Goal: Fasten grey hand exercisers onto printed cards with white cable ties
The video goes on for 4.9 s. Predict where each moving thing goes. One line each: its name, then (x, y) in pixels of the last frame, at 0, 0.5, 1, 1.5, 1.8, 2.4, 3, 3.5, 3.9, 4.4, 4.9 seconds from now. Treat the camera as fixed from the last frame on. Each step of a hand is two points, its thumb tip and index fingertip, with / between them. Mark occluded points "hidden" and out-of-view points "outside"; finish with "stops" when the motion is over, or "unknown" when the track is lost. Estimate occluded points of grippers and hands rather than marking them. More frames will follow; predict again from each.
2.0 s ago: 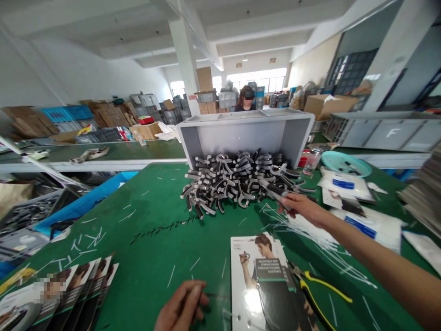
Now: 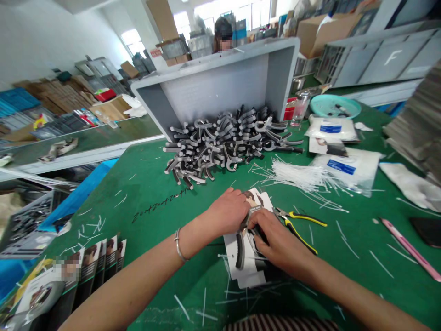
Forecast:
grey hand exerciser: (247, 234) (245, 239) (242, 241) (242, 241) (242, 242) (240, 216) (242, 235) (240, 237) (243, 238) (242, 235) (239, 235)
white cable tie: (251, 215) (247, 224) (244, 224) (245, 223) (245, 224) (248, 230) (249, 235) hidden hidden hidden hidden
left hand: (245, 215)/(245, 213) (245, 226)/(249, 224) (241, 225)/(245, 223) (241, 225)/(245, 224) (241, 225)/(245, 224) (248, 241)/(251, 246) (235, 268)/(233, 265) (235, 261)/(238, 254) (239, 263)/(238, 250) (237, 265)/(239, 250) (231, 268)/(237, 267)
right hand: (260, 237)/(251, 232) (249, 236)/(246, 239) (246, 230)/(247, 233) (247, 234)/(248, 237) (246, 234)/(247, 236) (248, 226)/(243, 219) (251, 270)/(254, 276) (246, 257)/(245, 258) (248, 259)/(252, 263) (244, 264)/(247, 268) (241, 263)/(244, 267)

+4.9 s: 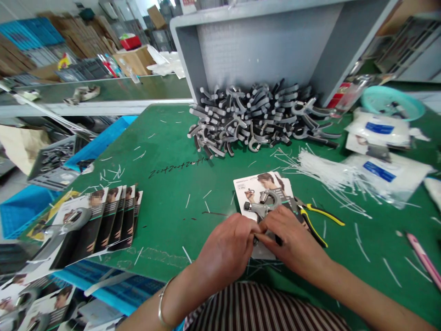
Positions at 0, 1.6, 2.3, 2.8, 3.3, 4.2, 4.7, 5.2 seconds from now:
grey hand exerciser: (263, 209) (256, 212) (264, 216) (264, 216) (255, 212) (264, 222) (128, 202) (94, 214)
printed card: (265, 214) (259, 208) (262, 212) (264, 213) (258, 213) (270, 223) (149, 200) (72, 218)
yellow-handled cutting pliers: (311, 212) hidden (297, 245) (299, 239) (277, 255) (276, 244) (299, 223) (313, 210)
white cable tie: hidden (260, 216) (266, 226) hidden hidden hidden hidden hidden
white cable tie: (254, 235) (248, 247) (248, 250) (248, 248) (249, 256) (243, 248) hidden hidden
left hand: (250, 235)/(257, 236) (244, 212)/(239, 200) (243, 207)/(248, 205) (244, 207)/(248, 204) (236, 203)/(239, 204) (247, 209)/(252, 211) (108, 207)/(111, 197) (76, 217)/(77, 205)

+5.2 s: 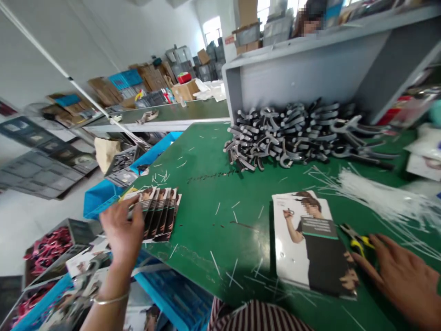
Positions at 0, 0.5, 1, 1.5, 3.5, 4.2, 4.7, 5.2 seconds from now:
grey hand exerciser: (154, 206) (129, 212) stops
printed card: (138, 208) (133, 215) stops
yellow-handled cutting pliers: (360, 242) (366, 249) stops
printed card: (311, 243) (311, 243) (311, 243) (307, 246) (278, 236) (267, 227) stops
white cable tie: hidden hidden hidden (399, 238) (270, 225) (274, 220) (282, 216) (278, 215)
left hand: (145, 207)/(146, 198) (273, 256)/(277, 236) outside (288, 246)/(270, 219) (265, 244)/(262, 229) (268, 225)/(270, 220) (266, 238)/(275, 228) (263, 232)/(268, 227)
right hand: (359, 259)/(366, 234) (385, 286)/(374, 266) (394, 277)/(378, 261) (406, 242)/(408, 243) (276, 223)/(268, 223) (284, 221)/(276, 219) (285, 216)/(277, 215) (285, 215)/(278, 214)

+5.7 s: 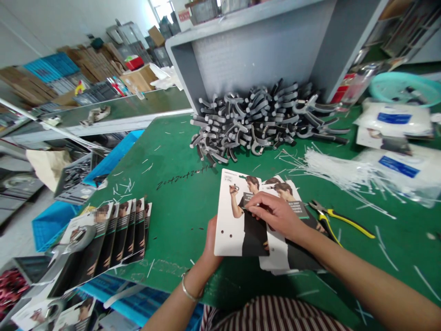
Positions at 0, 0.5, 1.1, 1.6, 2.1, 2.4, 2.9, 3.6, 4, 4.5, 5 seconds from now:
printed card: (241, 214) (239, 211) (252, 225) (257, 221) (272, 221) (270, 223) (270, 224) (266, 232) (266, 234) (264, 222) (256, 217)
white cable tie: hidden hidden hidden (309, 164) (267, 201) (258, 197) (243, 203) (238, 210) (239, 214) (246, 203) (240, 202)
left hand: (235, 221)/(234, 224) (230, 212)/(231, 202) (243, 220)/(242, 208) (233, 220)/(234, 208) (244, 199)/(246, 194) (239, 203)/(241, 197) (231, 207)/(235, 202) (235, 237)/(242, 232) (238, 234)/(244, 227) (244, 217)/(243, 208) (234, 208)/(233, 202)
right hand: (251, 208)/(249, 210) (248, 215)/(242, 212) (304, 178)/(300, 177) (314, 165)/(312, 168) (275, 199)/(272, 198) (267, 197)/(265, 199) (249, 205)/(248, 204) (242, 208)/(240, 211) (245, 209)/(241, 214) (254, 202)/(249, 204) (247, 203)/(240, 204)

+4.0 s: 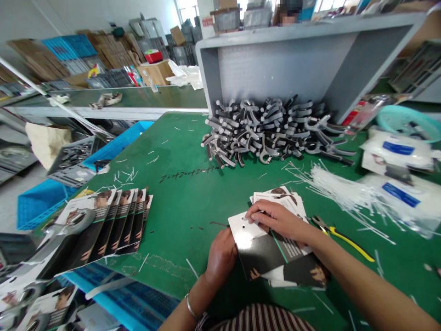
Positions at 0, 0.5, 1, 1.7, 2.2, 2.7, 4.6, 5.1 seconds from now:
printed card: (270, 243) (272, 230) (263, 224) (271, 237) (271, 244) (270, 251) hidden (287, 237)
grey hand exerciser: (270, 154) (270, 154) (270, 154) (270, 154) (270, 154) (270, 154) (270, 155) (270, 166)
white cable tie: (246, 219) (257, 209) (250, 207) (251, 211) (251, 217) (245, 218) hidden (256, 253)
left hand: (240, 239)/(247, 233) (252, 223)/(251, 214) (241, 212)/(240, 206) (246, 217)/(243, 212) (245, 224)/(231, 210) (221, 224)/(225, 208) unknown
right hand: (253, 215)/(248, 219) (265, 209)/(260, 210) (257, 209)/(250, 208) (258, 214)/(251, 212) (257, 223)/(250, 218) (247, 221)/(245, 219) (282, 162)/(283, 156) (281, 165)/(281, 161)

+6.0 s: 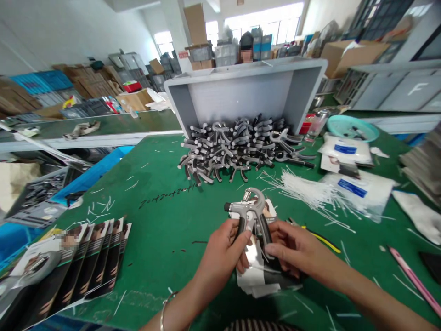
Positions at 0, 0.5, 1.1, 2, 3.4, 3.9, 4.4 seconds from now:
grey hand exerciser: (251, 219) (260, 245) (259, 244) (258, 245) (252, 241) stops
white cable tie: (260, 241) (260, 235) (260, 228) (260, 234) hidden hidden hidden
white cable tie: hidden hidden hidden hidden (241, 266) (252, 264) (252, 265)
left hand: (249, 231)/(248, 233) (255, 253)/(254, 260) (259, 232)/(261, 232) (258, 235)/(261, 236) (232, 273)/(236, 265) (247, 267)/(247, 266) (247, 269)/(247, 266)
right hand: (269, 246)/(264, 240) (281, 252)/(283, 247) (261, 233)/(262, 236) (261, 238)/(261, 243) (255, 275)/(252, 279) (258, 269)/(260, 272) (255, 270)/(259, 275)

